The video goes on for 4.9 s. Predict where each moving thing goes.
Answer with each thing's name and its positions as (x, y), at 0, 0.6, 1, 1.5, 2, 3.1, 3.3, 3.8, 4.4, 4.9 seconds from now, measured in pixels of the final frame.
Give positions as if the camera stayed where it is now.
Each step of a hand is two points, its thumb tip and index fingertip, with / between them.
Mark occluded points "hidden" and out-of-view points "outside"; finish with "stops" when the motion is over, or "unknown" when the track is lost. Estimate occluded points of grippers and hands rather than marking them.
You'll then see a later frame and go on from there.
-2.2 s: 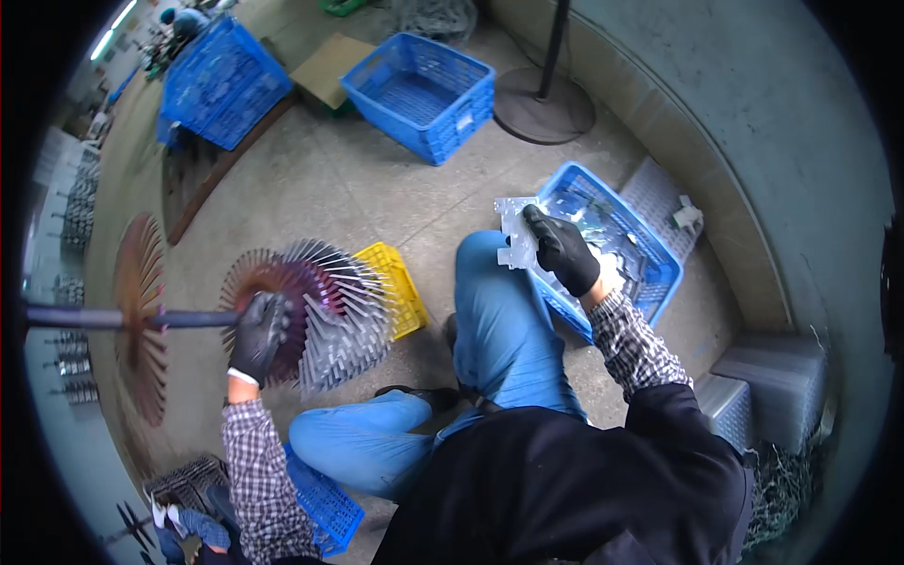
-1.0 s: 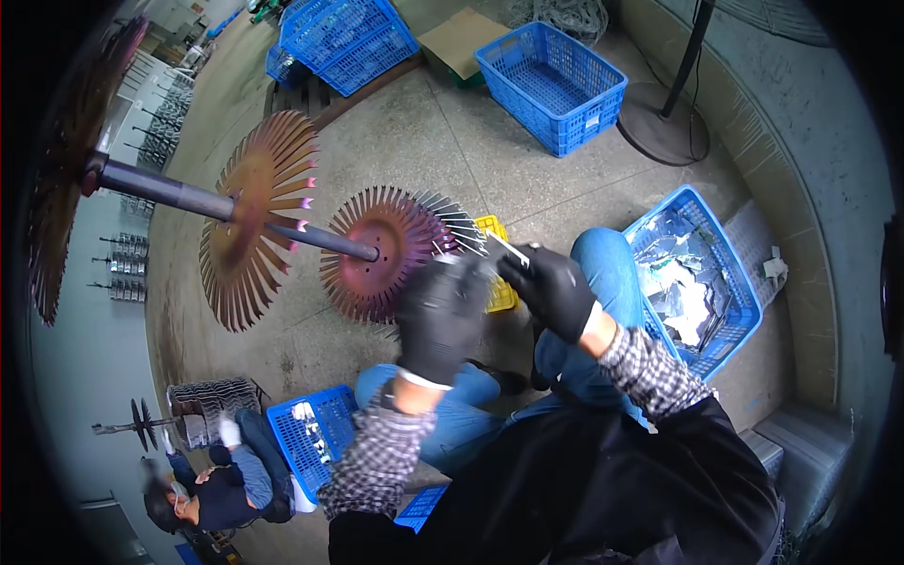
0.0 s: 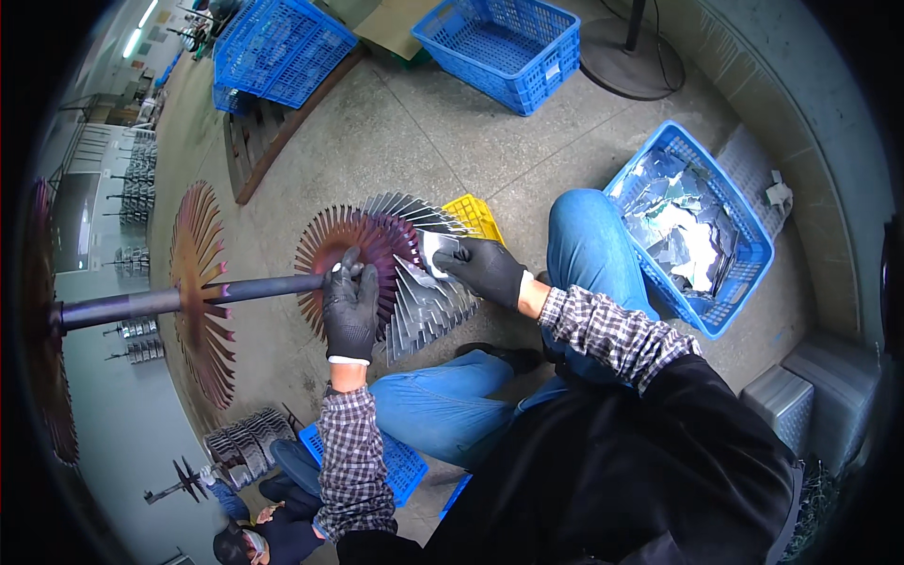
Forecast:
metal rack with slotted discs: (198, 297) (198, 295) (201, 296) (197, 295) (189, 315) (215, 287) (225, 263) (228, 246) (228, 250) (218, 283)
notched metal plate: (439, 254) (428, 255) (420, 253) (429, 258) (457, 242) (486, 240) (503, 247) (520, 256) (546, 240) (563, 232)
left hand: (375, 274)/(364, 252) (378, 271)/(367, 256) (378, 256)/(368, 262) (378, 260)/(369, 266) (377, 269)/(368, 275) (379, 256)/(373, 261) (383, 250)/(380, 251) (381, 243)/(385, 224) (386, 267)/(391, 247) (340, 301)/(342, 280)
right hand: (446, 262)/(457, 266) (438, 269)/(442, 263) (435, 269)/(437, 264) (443, 268)/(436, 255) (463, 254)/(448, 234) (493, 249)/(489, 245) (511, 253)/(504, 247) (528, 260)/(521, 250) (552, 249)/(543, 231) (569, 247)/(560, 227)

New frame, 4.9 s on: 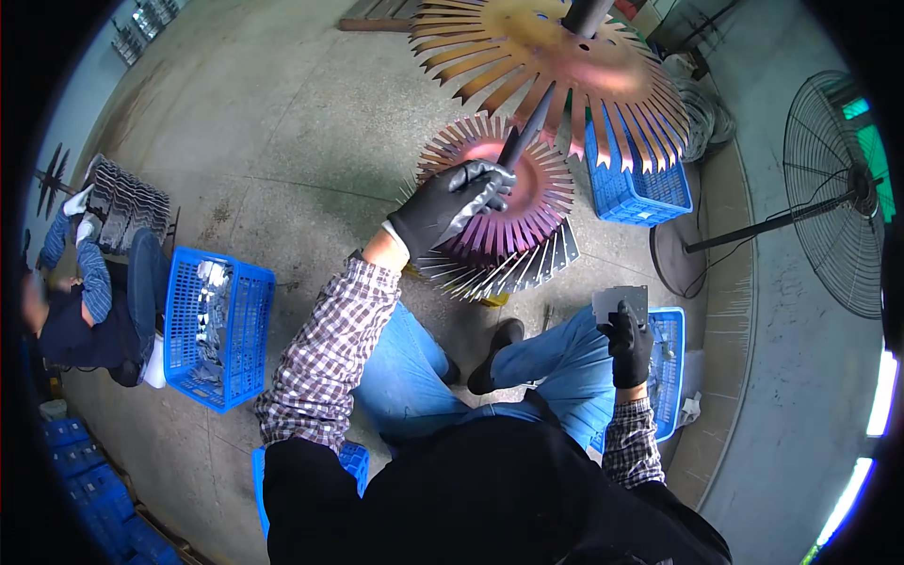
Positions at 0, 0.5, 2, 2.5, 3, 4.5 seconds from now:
metal rack with slotted discs: (562, 64) (574, 66) (452, 34) (445, 16) (423, 14) (444, 45)
notched metal plate: (620, 307) (613, 302) (610, 294) (585, 245) (554, 237) (556, 230)
left hand: (492, 189)/(511, 178) (486, 194)/(504, 181) (449, 163)/(464, 155) (514, 197)/(511, 192) (519, 200)/(509, 195) (530, 199)/(513, 193)
right hand: (616, 318)/(620, 302) (613, 313)/(611, 300) (615, 303)/(605, 293) (584, 256)/(583, 236) (554, 250)/(551, 231) (553, 248)/(553, 220)

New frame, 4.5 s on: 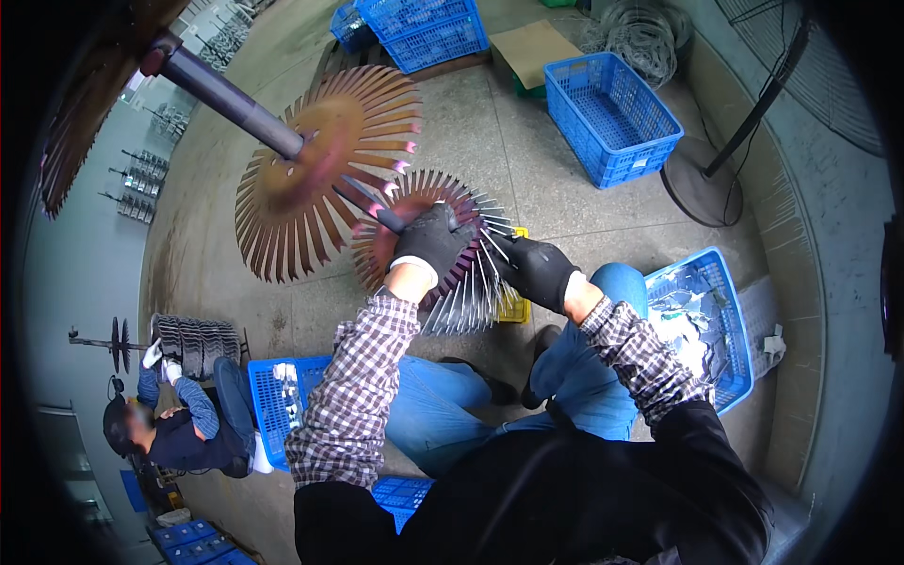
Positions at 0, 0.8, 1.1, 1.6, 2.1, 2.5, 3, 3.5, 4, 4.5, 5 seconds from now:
metal rack with slotted discs: (319, 155) (291, 160) (260, 151) (273, 160) (293, 166) (300, 169) (284, 149) (291, 155) (300, 159) (290, 157) (279, 164)
notched metal plate: hidden hidden hidden hidden hidden hidden hidden (689, 298) (552, 282) (534, 244) (499, 240)
left hand: (465, 229)/(449, 231) (440, 232)/(439, 230) (425, 230)/(429, 225) (437, 225)/(433, 230) (444, 226)/(440, 231) (446, 231)/(442, 238) (428, 219)/(426, 219) (428, 215)/(438, 207) (534, 292)/(539, 300) (445, 226)/(447, 228) (443, 237)/(440, 238)
right hand: (501, 265)/(491, 238) (681, 250)/(684, 230) (689, 349)/(701, 331) (657, 358)/(671, 347) (657, 350)/(670, 343) (662, 336)/(671, 336) (676, 375)/(680, 378) (704, 314)/(692, 332) (618, 297)/(613, 274) (547, 255)/(544, 252) (510, 248)/(514, 257)

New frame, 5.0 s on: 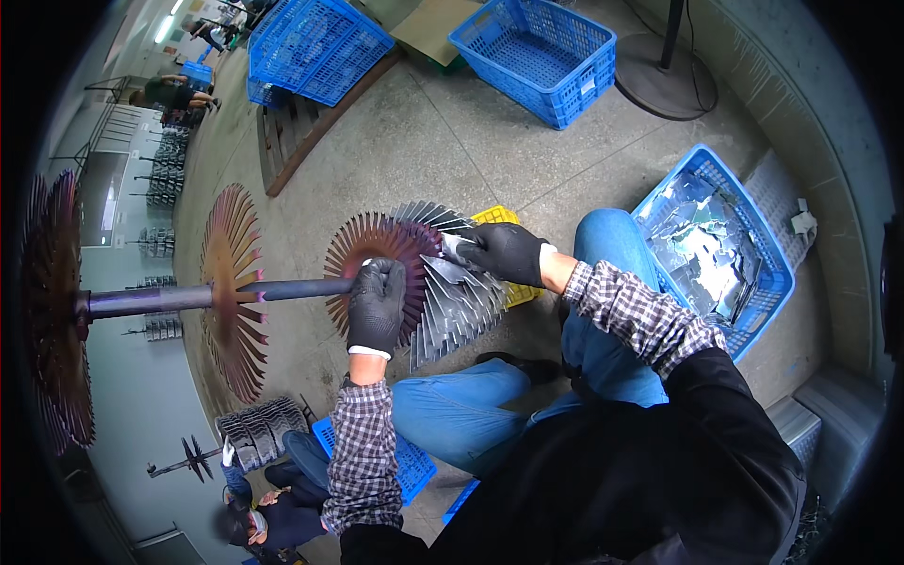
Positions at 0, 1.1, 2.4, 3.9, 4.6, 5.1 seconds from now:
metal rack with slotted discs: (227, 294) (231, 291) (263, 254) (246, 255) (205, 284) (234, 271)
notched metal plate: (458, 249) (452, 245) (448, 242) (455, 287) hidden hidden
left hand: (402, 273)/(400, 273) (406, 266)/(402, 272) (421, 242)/(413, 238) (331, 236)/(342, 242) (314, 280)/(320, 263) (333, 265)/(335, 248)
right hand: (470, 253)/(481, 257) (469, 254)/(476, 254) (458, 252)/(462, 242) (469, 303)/(471, 284) (676, 271)/(685, 264) (693, 290)/(699, 296)

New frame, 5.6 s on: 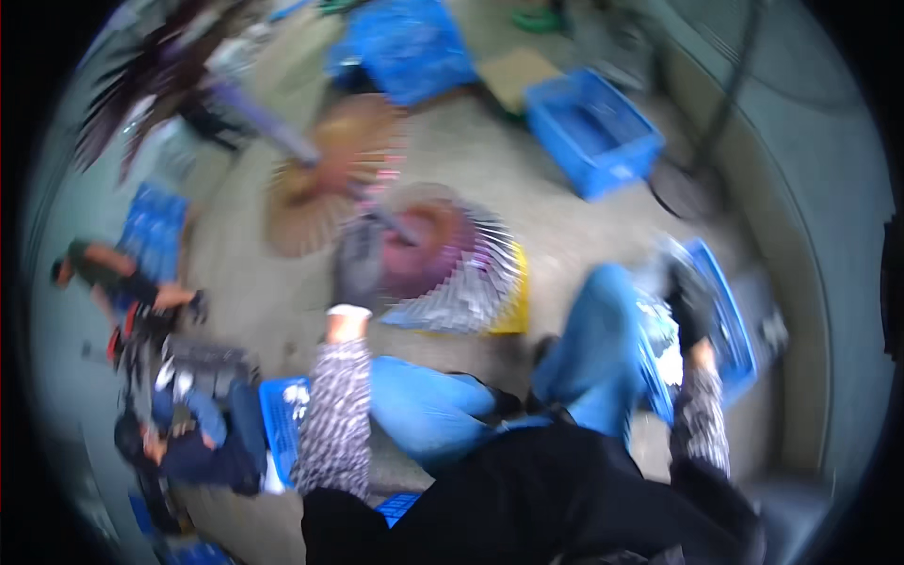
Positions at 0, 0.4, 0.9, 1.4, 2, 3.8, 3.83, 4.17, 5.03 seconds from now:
metal rack with slotted discs: (328, 169) (367, 127) (367, 127) (361, 128) (352, 135) (365, 135) (366, 135) (367, 138) (338, 141)
notched metal plate: (670, 266) (549, 246) (550, 314) (549, 255) (522, 240) (516, 241) (516, 241) (515, 241) hidden
left hand: (378, 230)/(380, 222) (501, 271)/(512, 262) (531, 322)/(533, 318) (465, 226)/(462, 225) (470, 227)/(466, 228) (491, 221)/(472, 223) (491, 221)/(472, 223) (497, 223)/(476, 225) (467, 220)/(453, 232)
right hand: (672, 287)/(670, 267) (582, 241)/(565, 245) (564, 311)/(558, 283) (555, 269)/(567, 277) (524, 251)/(529, 264) (513, 255)/(522, 258) (513, 255)/(523, 258) (515, 256)/(522, 255) (606, 250)/(604, 230)

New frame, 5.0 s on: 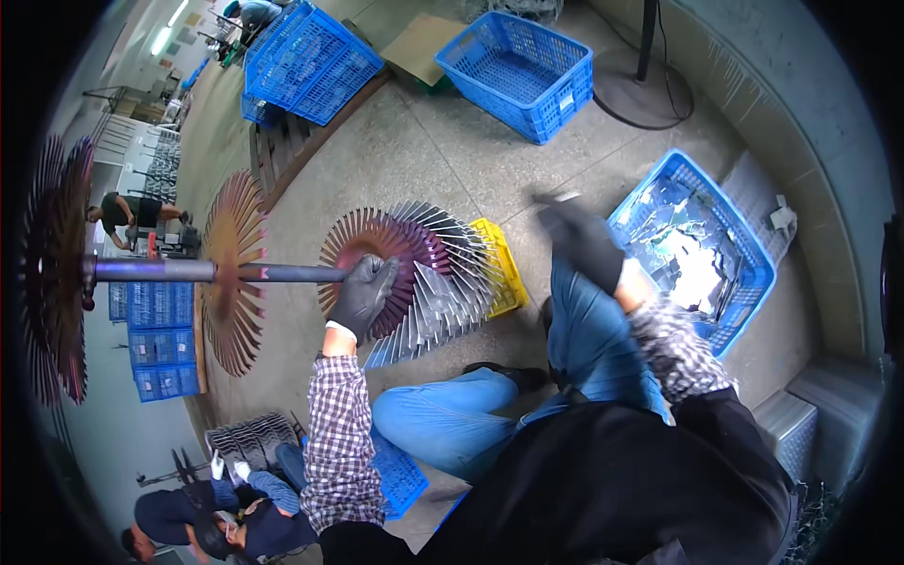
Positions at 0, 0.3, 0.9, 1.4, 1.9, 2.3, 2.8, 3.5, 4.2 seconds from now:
metal rack with slotted discs: (229, 273) (225, 272) (220, 279) (225, 275) (219, 274) (234, 267) (234, 267) (228, 259) (236, 252)
notched metal plate: hidden hidden hidden (694, 292) (626, 203) (472, 263) (459, 234) (458, 259) (444, 249)
left hand: (395, 267)/(388, 286) (395, 261)/(392, 277) (389, 266)/(387, 281) (391, 263)/(391, 277) (380, 268)/(383, 269) (412, 278)/(417, 266) (416, 254)/(421, 249) (398, 261)/(395, 256) (406, 248)/(397, 255)
right hand: (551, 234)/(542, 211) (671, 271)/(684, 240) (683, 292)/(688, 284) (711, 285)/(718, 298) (662, 229)/(654, 223) (516, 252)/(515, 267) (483, 239)/(470, 243) (465, 264)/(478, 268) (454, 263)/(465, 261)

